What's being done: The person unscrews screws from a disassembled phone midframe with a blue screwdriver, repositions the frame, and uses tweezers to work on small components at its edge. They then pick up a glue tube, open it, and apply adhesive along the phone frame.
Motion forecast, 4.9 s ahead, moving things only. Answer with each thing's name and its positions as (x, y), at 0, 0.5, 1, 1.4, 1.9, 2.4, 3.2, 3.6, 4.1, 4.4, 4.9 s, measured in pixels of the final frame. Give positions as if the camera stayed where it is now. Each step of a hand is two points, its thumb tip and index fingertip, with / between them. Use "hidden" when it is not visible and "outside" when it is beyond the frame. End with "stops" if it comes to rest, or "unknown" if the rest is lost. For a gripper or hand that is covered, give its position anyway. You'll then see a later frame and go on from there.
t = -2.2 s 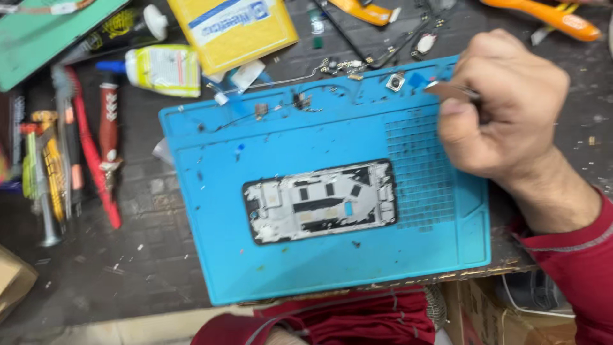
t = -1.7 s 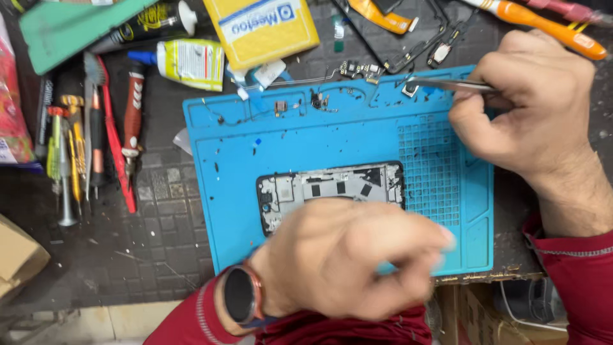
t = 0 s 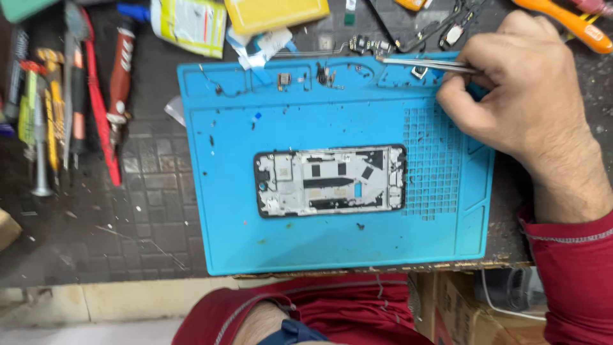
metal tweezers: (436, 65) (434, 67) (453, 61) (449, 61) (447, 56) (450, 49) (591, 7) stops
yellow glue tube: (189, 24) (189, 24) (189, 24) (189, 24) (189, 24) outside (411, 166) (415, 152) (413, 141) (497, 96) (490, 104)
blue glue cap: (132, 11) (132, 11) (132, 11) (132, 11) (132, 11) (117, 16) (277, 108) (365, 158) (363, 144) (309, 132) (321, 160)
right hand: (454, 79)/(480, 86) (453, 78)/(472, 82) (470, 72)/(486, 76) (463, 72)/(484, 74) (457, 74)/(472, 67) (481, 57)/(491, 58) (439, 161)/(461, 95) (407, 178)/(433, 117) (417, 147)/(438, 123) (477, 104)/(516, 84) (495, 108)/(507, 68)

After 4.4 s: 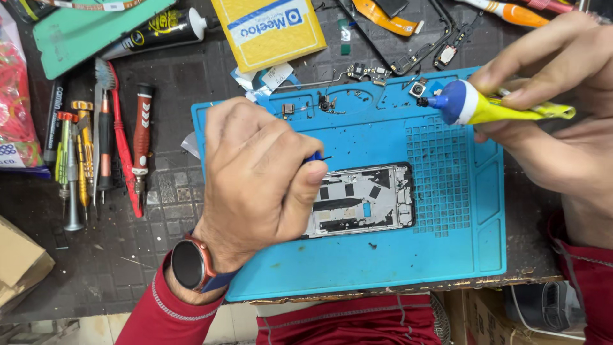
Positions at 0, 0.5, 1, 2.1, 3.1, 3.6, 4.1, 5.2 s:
yellow glue tube: (498, 108) (492, 117) (444, 160) (435, 193) (440, 186) (435, 188) (441, 189) (432, 170)
blue glue cap: (314, 158) (329, 183) (347, 189) (347, 187) (350, 187) (349, 187) (349, 187) (349, 176)
left hand: (329, 163)/(309, 156) (361, 203)/(327, 172) (353, 248)/(341, 183) (355, 243)/(343, 178) (357, 244)/(342, 177) (357, 245)/(344, 177) (357, 244)/(344, 174) (343, 191)/(345, 169)
right hand: (479, 117)/(515, 96) (497, 121)/(504, 81) (451, 167)/(448, 154) (449, 190)/(425, 177) (438, 179)/(433, 172) (441, 188)/(432, 176) (440, 192)/(433, 174) (423, 175)/(444, 157)

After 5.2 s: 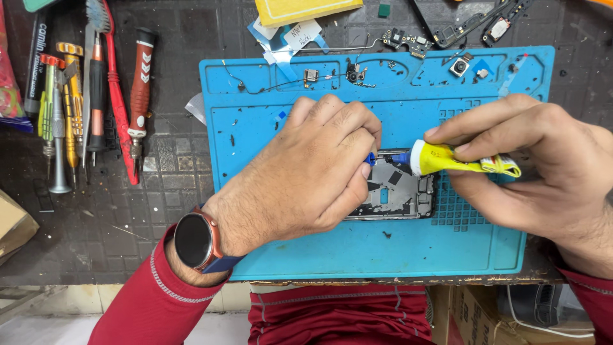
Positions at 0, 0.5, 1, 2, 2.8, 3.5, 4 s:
yellow glue tube: (458, 160) (416, 179) (405, 146) (212, 30) stops
blue glue cap: (370, 159) (361, 160) (351, 162) hidden (160, 54) stops
left hand: (360, 175)/(365, 151) (370, 187)/(366, 156) (378, 166)/(363, 127) (257, 65)/(202, 0) (366, 237)/(392, 149) stops
right hand: (449, 164)/(479, 147) (412, 193)/(439, 174) (467, 137)/(488, 105) (539, 63)/(561, 55) (453, 156)/(456, 140) (435, 187)/(428, 173) (435, 185)/(437, 171)

